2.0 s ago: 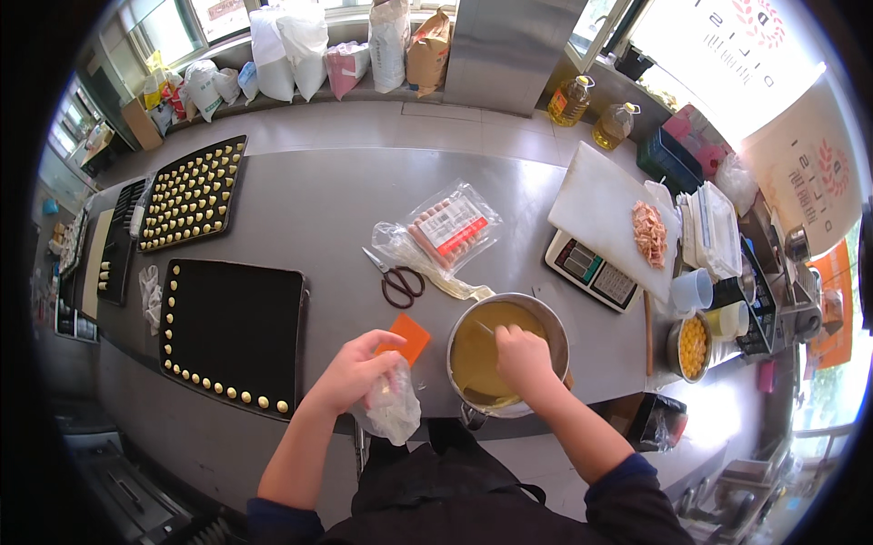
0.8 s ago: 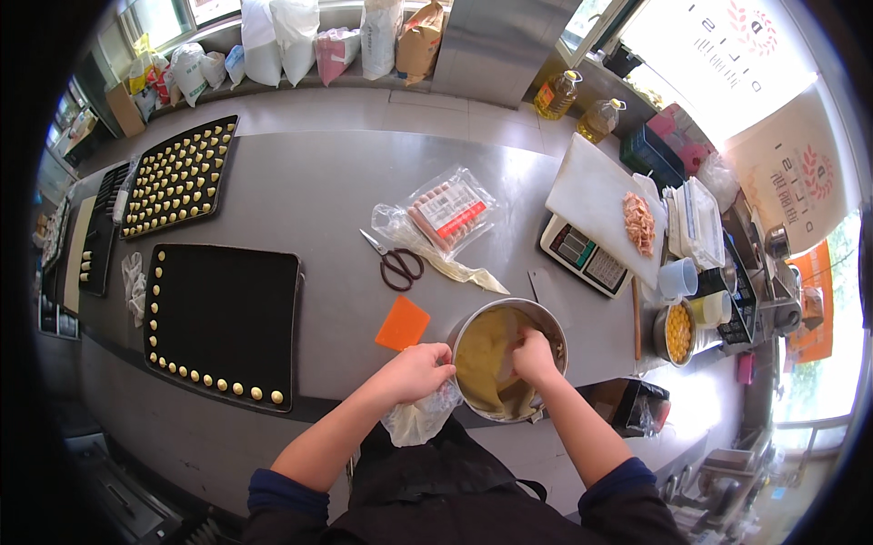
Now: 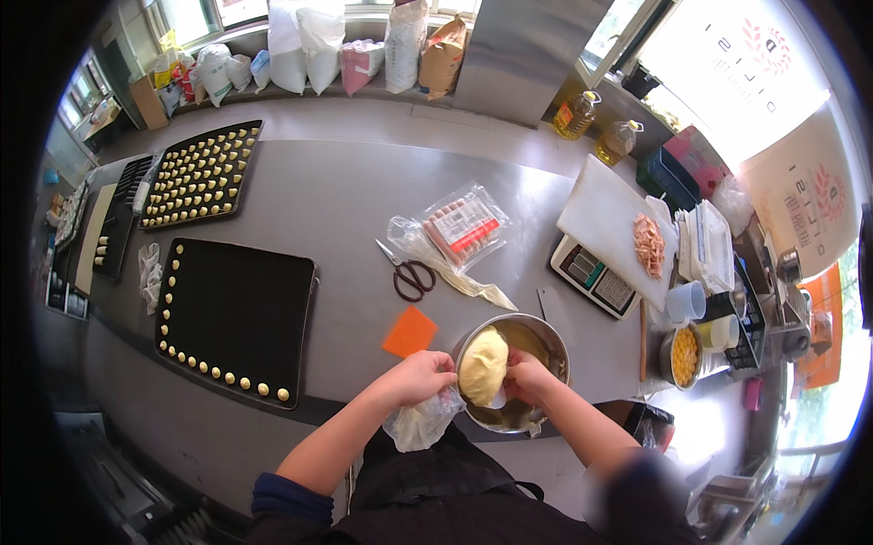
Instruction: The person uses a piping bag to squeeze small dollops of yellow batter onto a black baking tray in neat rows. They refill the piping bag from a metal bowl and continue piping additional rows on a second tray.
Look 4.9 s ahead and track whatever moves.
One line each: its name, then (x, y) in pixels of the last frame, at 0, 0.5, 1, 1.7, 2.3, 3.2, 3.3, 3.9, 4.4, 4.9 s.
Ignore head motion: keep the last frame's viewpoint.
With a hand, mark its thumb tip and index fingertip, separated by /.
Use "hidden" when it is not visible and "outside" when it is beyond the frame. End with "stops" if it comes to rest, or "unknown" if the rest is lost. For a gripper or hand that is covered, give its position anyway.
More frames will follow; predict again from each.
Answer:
clear plastic piping bag: (421, 418) (379, 386) (356, 380) (354, 372) (341, 343) (367, 373) (365, 374) (303, 379) (273, 345) (295, 367)
white plastic dough scraper: (495, 388) (526, 358) (425, 353) (389, 360) (358, 368) (509, 343) (511, 341) hidden hidden hidden
left hand: (453, 376)/(449, 381) (335, 348)/(353, 349) (317, 360)/(334, 353) (319, 370)/(329, 364) (324, 359)/(334, 356) (312, 360)/(323, 355) (314, 357)/(326, 353) (241, 332)/(256, 331) (196, 321)/(203, 314) (276, 291)/(289, 290)
right hand: (493, 367)/(484, 351) (542, 342)/(533, 316) (433, 363)/(425, 350) (414, 370)/(403, 345) (394, 414)/(373, 384) (508, 355)/(509, 352) (509, 355)/(513, 353) (364, 382)/(347, 377) (361, 325)/(374, 329) (288, 366)/(287, 286)

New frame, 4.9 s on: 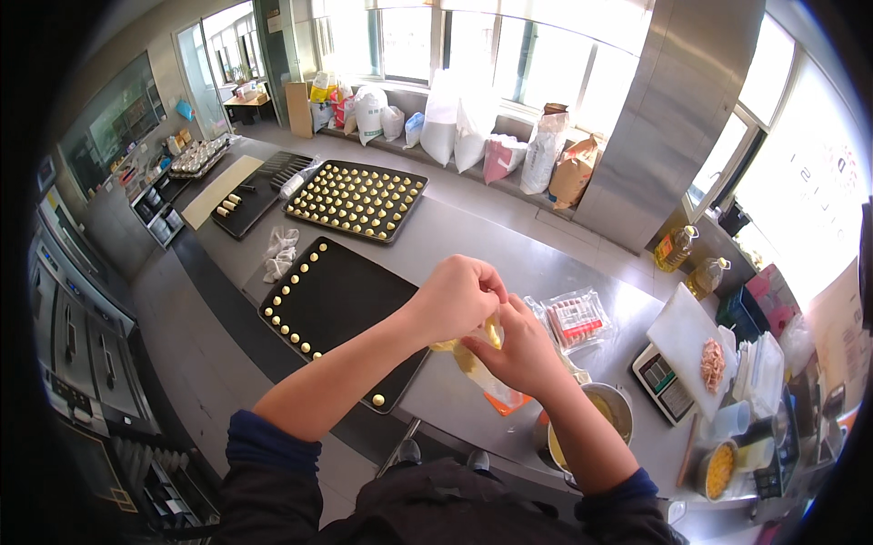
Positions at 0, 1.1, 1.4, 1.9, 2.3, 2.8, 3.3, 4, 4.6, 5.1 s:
clear plastic piping bag: (473, 354) (473, 388) (471, 392) (477, 389) (482, 393) (479, 382) (470, 387) (457, 379) (457, 357) (463, 372)
orange plastic scraper: (507, 399) (458, 445) (461, 460) (427, 414) (437, 437) (460, 402) (480, 429) (503, 439) (505, 391) (517, 409)
left hand: (490, 298)/(497, 302) (443, 420)/(441, 414) (433, 433)/(432, 427) (442, 431)/(445, 439) (452, 437)/(452, 436) (447, 435)/(445, 445) (451, 425)/(452, 420) (449, 405)/(447, 399) (466, 351)/(465, 345) (452, 415)/(451, 412)
right hand: (470, 351)/(487, 301) (469, 448)/(473, 426) (476, 462)/(474, 454) (441, 425)/(442, 418) (442, 438)/(444, 434) (464, 408)/(464, 402) (475, 432)/(474, 424) (495, 434)/(495, 430) (506, 385)/(500, 380) (510, 407)/(512, 403)

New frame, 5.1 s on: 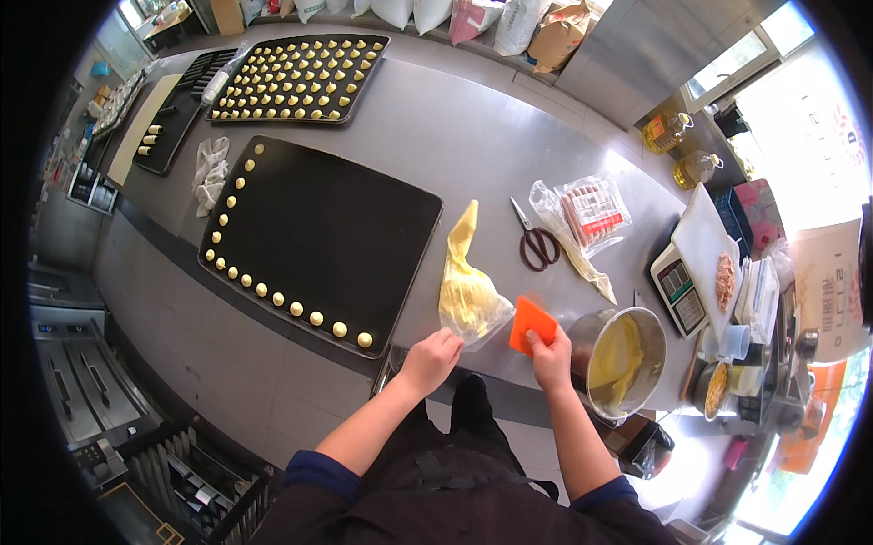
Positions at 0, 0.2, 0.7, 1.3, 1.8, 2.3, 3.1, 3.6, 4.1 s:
clear plastic piping bag: (467, 289) (463, 301) (469, 302) (463, 294) (460, 298) (461, 302) (468, 300) (476, 299) (494, 306)
orange plastic scraper: (532, 326) (495, 340) (431, 363) (473, 318) (521, 310) (474, 356) (445, 348) (533, 304) (532, 308)
left hand: (460, 347)/(459, 345) (457, 367)/(459, 362) (460, 385)/(462, 371) (458, 379)/(461, 366) (438, 366)/(436, 342) (479, 375)/(487, 357) (492, 388)/(499, 359) (457, 374)/(472, 351) (477, 311)/(488, 305)
right hand: (529, 331)/(530, 323) (510, 352)/(506, 337) (446, 369)/(445, 358) (490, 327)/(483, 314) (531, 327)/(528, 311) (489, 359)/(482, 345) (456, 351)/(457, 345) (529, 304)/(533, 295) (496, 358)/(510, 336)

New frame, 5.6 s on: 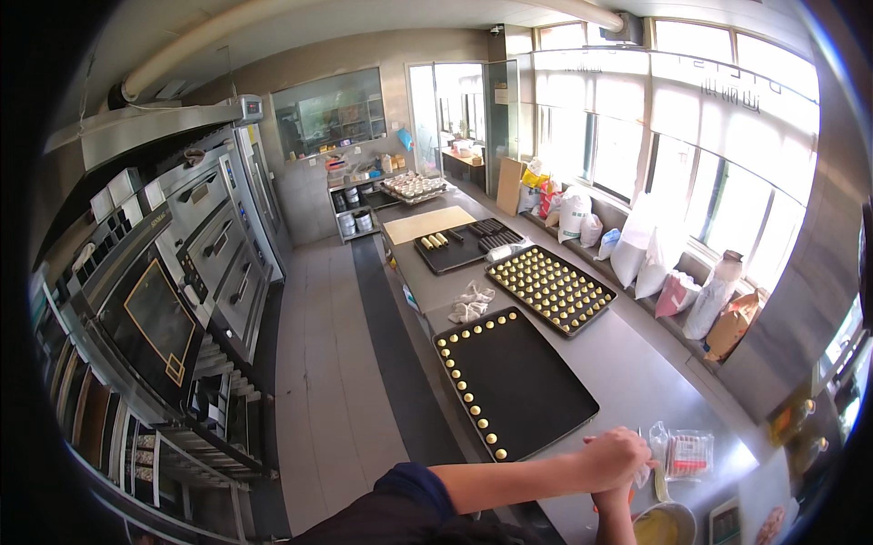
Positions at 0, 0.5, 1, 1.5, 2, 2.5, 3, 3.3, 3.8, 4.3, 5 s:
clear plastic piping bag: (637, 473) (582, 465) (576, 395) (474, 320) (462, 325) (464, 332) (466, 332) (467, 333) (468, 334) (467, 331) (481, 330)
left hand: (647, 466)/(631, 459) (660, 486)/(636, 485) (536, 441)/(542, 437) (467, 326)/(485, 330) (463, 334)/(476, 331) (463, 341)/(477, 338) (464, 341)/(478, 339) (465, 341)/(479, 340) (465, 341)/(480, 341) (464, 338)/(478, 340) (477, 336)/(495, 338)
right hand: (598, 447)/(601, 431) (591, 444)/(583, 441) (617, 369)/(598, 380) (497, 292)/(484, 301) (474, 294)/(462, 315) (476, 302)/(465, 323) (479, 303)/(466, 324) (480, 304)/(467, 325) (485, 306)/(470, 326) (488, 304)/(468, 319) (500, 301)/(483, 319)

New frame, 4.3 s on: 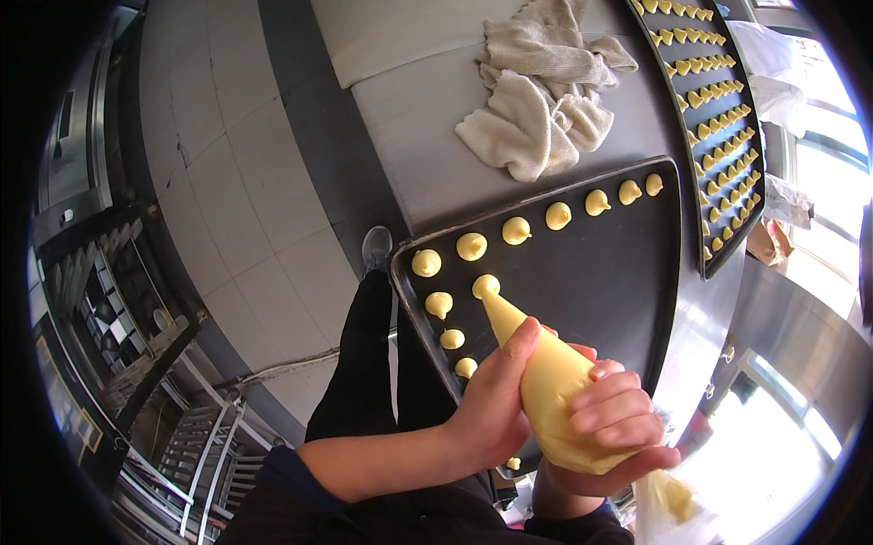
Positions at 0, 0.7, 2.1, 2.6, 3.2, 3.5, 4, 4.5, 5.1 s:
clear plastic piping bag: (557, 391) (599, 364) (635, 343) (639, 345) (674, 328) (667, 323) (676, 327) (691, 307) (691, 307)
left hand: (523, 322)/(564, 340) (560, 296)/(606, 323) (602, 276)/(637, 308) (607, 277)/(639, 308) (644, 265)/(672, 298) (631, 260)/(665, 297) (646, 265)/(671, 298) (663, 248)/(690, 282) (662, 250)/(686, 285)
right hand: (690, 450)/(598, 453) (717, 412)/(635, 425) (742, 393)/(671, 395) (744, 395)/(676, 393) (768, 378)/(714, 382) (763, 366)/(707, 366) (771, 379)/(719, 371) (776, 344)/(732, 348) (776, 338)/(732, 346)

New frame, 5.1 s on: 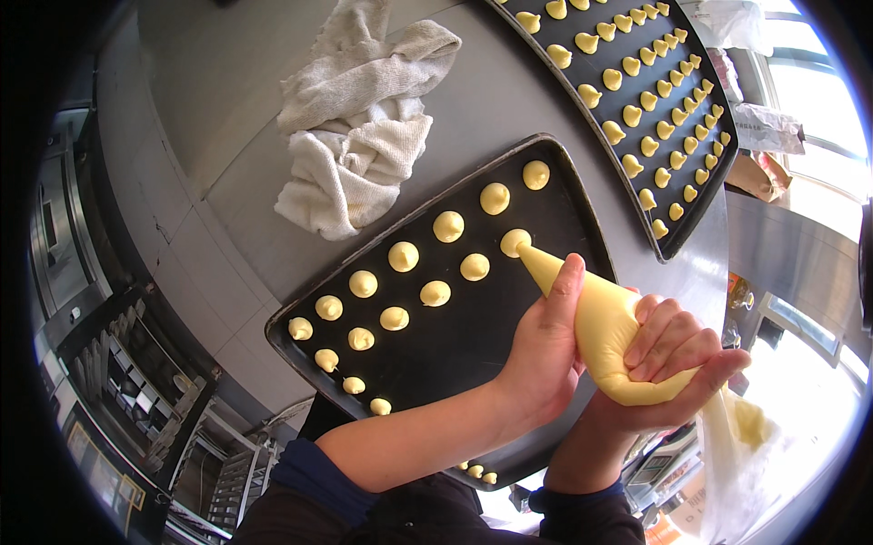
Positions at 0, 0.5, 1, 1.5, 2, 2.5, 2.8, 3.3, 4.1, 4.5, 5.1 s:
clear plastic piping bag: (606, 327) (671, 334) (640, 297) (649, 302) (528, 498) (449, 442) (446, 439) (443, 467) (496, 424) (492, 440) (536, 399)
left hand: (560, 257)/(618, 287) (638, 253)/(667, 281) (592, 234)/(634, 260) (610, 232)/(641, 258) (494, 428)/(569, 441) (418, 379)/(479, 391) (417, 383)/(473, 392) (410, 407)/(466, 411) (459, 362)/(507, 369) (455, 379)/(510, 384) (494, 340)/(542, 350)
right hand: (745, 358)/(664, 382) (794, 384)/(722, 421) (769, 328)/(700, 348) (771, 378)/(720, 341) outside (526, 518)/(463, 501) (536, 521)/(472, 497) outside/(469, 524) (602, 485)/(520, 480) (607, 510)/(516, 502) (660, 446)/(569, 453)

